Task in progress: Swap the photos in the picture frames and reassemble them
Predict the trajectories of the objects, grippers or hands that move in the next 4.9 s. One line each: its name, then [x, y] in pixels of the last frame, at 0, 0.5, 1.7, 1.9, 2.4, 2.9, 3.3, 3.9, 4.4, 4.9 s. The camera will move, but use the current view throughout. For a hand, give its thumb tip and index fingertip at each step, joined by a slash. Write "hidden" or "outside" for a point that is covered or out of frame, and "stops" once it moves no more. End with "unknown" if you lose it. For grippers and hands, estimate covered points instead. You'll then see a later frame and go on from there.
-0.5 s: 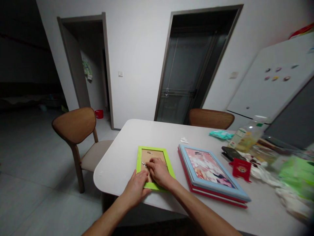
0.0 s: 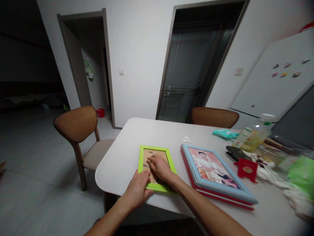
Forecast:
lime green picture frame: [157, 168] [157, 168] [205, 143] [225, 156] [228, 166] [180, 148] [156, 138] [160, 141] stops
photo of woman in yellow dress: hidden hidden [198, 140] [215, 153] [217, 162] [176, 147] [155, 137] [160, 140] stops
light blue picture frame: [214, 169] [214, 169] [214, 169] [214, 169] [214, 169] [174, 160] [154, 148] [154, 134] stops
stack of red picture frames: [213, 184] [213, 184] [213, 184] [213, 184] [213, 184] [174, 165] [156, 153] [161, 155] stops
left hand: [151, 192]/[153, 176] [151, 197]/[152, 179] [195, 154]/[183, 142] [206, 166]/[195, 152] [220, 178]/[202, 162] [164, 161]/[159, 146] [144, 152]/[141, 139] [162, 121]/[147, 103] [155, 119]/[157, 127] [147, 116]/[155, 133]
right hand: [150, 162]/[148, 160] [154, 152]/[154, 153] [219, 158]/[217, 146] [239, 162]/[235, 151] [241, 172]/[234, 164] unknown

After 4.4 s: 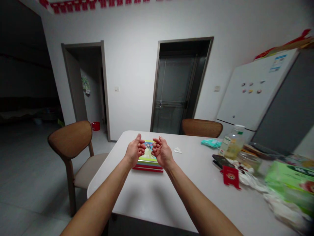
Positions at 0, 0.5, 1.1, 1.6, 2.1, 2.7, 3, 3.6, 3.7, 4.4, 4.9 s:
lime green picture frame: [148, 153] [148, 153] [148, 156] [156, 202] [148, 196] [149, 183] stops
brown backing board with stand: hidden hidden hidden [157, 200] [148, 196] [149, 182] stops
left hand: [142, 133]/[145, 140] [137, 130]/[144, 146] [141, 161]/[141, 158] outside/[173, 214] [166, 227]/[168, 213] [164, 213]/[165, 200] [144, 201]/[142, 182] [140, 201]/[137, 185] [140, 200]/[137, 185] [139, 200]/[137, 182] [140, 200]/[133, 181]
right hand: [159, 136]/[155, 138] [155, 132]/[154, 145] [148, 173]/[148, 166] [174, 182]/[164, 180] [163, 187]/[160, 182] [162, 179]/[161, 171] [160, 179]/[157, 177] [149, 185]/[147, 184] [147, 188]/[145, 188] [135, 178]/[135, 179] [144, 166]/[143, 168]

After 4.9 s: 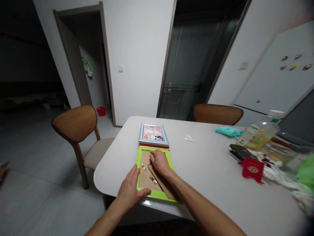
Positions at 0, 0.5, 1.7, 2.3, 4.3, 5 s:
lime green picture frame: [156, 172] [156, 172] [156, 172] [156, 172] [165, 173] [165, 174]
brown backing board with stand: [156, 172] [156, 172] [156, 164] [121, 166] stops
photo of woman in yellow dress: hidden hidden hidden [159, 169] [140, 165] [142, 168]
left hand: [147, 189]/[140, 169] [149, 190]/[140, 168] [149, 171]/[146, 162] [114, 166]/[114, 168] [125, 171]/[121, 162] [125, 176]/[126, 168]
right hand: [151, 155]/[150, 156] [152, 153]/[150, 154] [159, 168]/[158, 164] [169, 168]/[172, 160] [180, 168]/[180, 160] [173, 167]/[171, 158]

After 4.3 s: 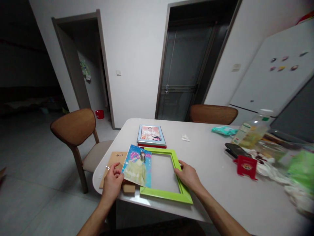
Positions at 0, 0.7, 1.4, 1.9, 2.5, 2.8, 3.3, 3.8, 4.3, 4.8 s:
brown backing board with stand: [117, 169] [117, 169] [117, 169] [117, 169] [117, 169] [117, 169] [117, 169] [117, 169] [118, 172] [135, 168]
photo of woman in yellow dress: [138, 166] [141, 169] [146, 151] [169, 170] [165, 170] [163, 170] [162, 170] [162, 173] stops
left hand: [123, 172]/[120, 163] [124, 177]/[125, 170] [141, 162]/[143, 152] [152, 172]/[150, 162] [159, 192]/[159, 179] [159, 189]/[160, 177] [120, 186]/[119, 172] [112, 199]/[111, 182] [109, 195]/[108, 181] [127, 188]/[127, 174]
right hand: [178, 168]/[177, 160] [170, 166]/[168, 158] [154, 154]/[151, 152] [175, 165]/[169, 158] [174, 162]/[169, 161] [172, 164]/[173, 164] [152, 169]/[151, 161] [160, 161]/[164, 161] [122, 187]/[123, 175] [145, 181]/[140, 170]

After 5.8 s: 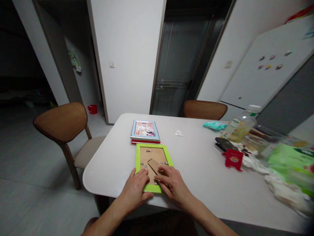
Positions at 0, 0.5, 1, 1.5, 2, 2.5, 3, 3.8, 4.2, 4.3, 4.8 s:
lime green picture frame: [154, 167] [154, 167] [154, 167] [154, 167] [154, 167] [154, 167] [154, 167] [155, 165] [175, 155] [175, 155] [194, 159]
brown backing board with stand: [154, 166] [154, 166] [154, 166] [154, 166] [154, 166] [154, 166] [154, 166] [154, 164] [167, 158] hidden hidden
photo of woman in yellow dress: hidden hidden hidden hidden hidden hidden hidden hidden hidden [174, 155] [193, 158]
left hand: [152, 197]/[151, 183] [150, 195]/[149, 185] [149, 195]/[149, 183] [148, 194]/[148, 184] [149, 195]/[149, 182] [149, 195]/[149, 180] [148, 196]/[148, 183] [150, 191]/[149, 180] [170, 183]/[163, 172] [172, 173]/[160, 154] [185, 175]/[184, 162]
right hand: [161, 182]/[154, 179] [161, 188]/[153, 186] [166, 163]/[162, 164] [164, 160]/[161, 162] [163, 162]/[160, 164] [144, 164]/[144, 169] [147, 150]/[147, 152] [169, 148]/[166, 147] [169, 160]/[163, 155] [179, 157]/[176, 151] [206, 156]/[202, 153]

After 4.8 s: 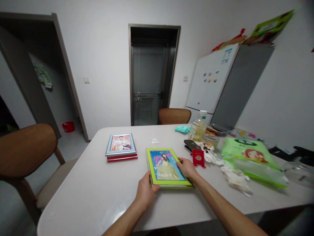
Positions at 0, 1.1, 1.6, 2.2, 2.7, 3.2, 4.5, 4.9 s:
light blue picture frame: [121, 144] [117, 153] [126, 176] [128, 192] [125, 192] stops
left hand: [159, 187]/[157, 173] [112, 161]/[113, 161] [124, 205]/[132, 183] [125, 233]/[125, 204] [123, 231]/[120, 219] [122, 232]/[119, 219] [121, 230]/[116, 219] [120, 230]/[116, 217]
right hand: [177, 162]/[175, 158] [123, 169]/[120, 165] [136, 165]/[131, 162] [140, 185]/[137, 176] [140, 185]/[138, 181] [133, 189]/[129, 186] [115, 182]/[115, 183] [124, 170]/[126, 171]

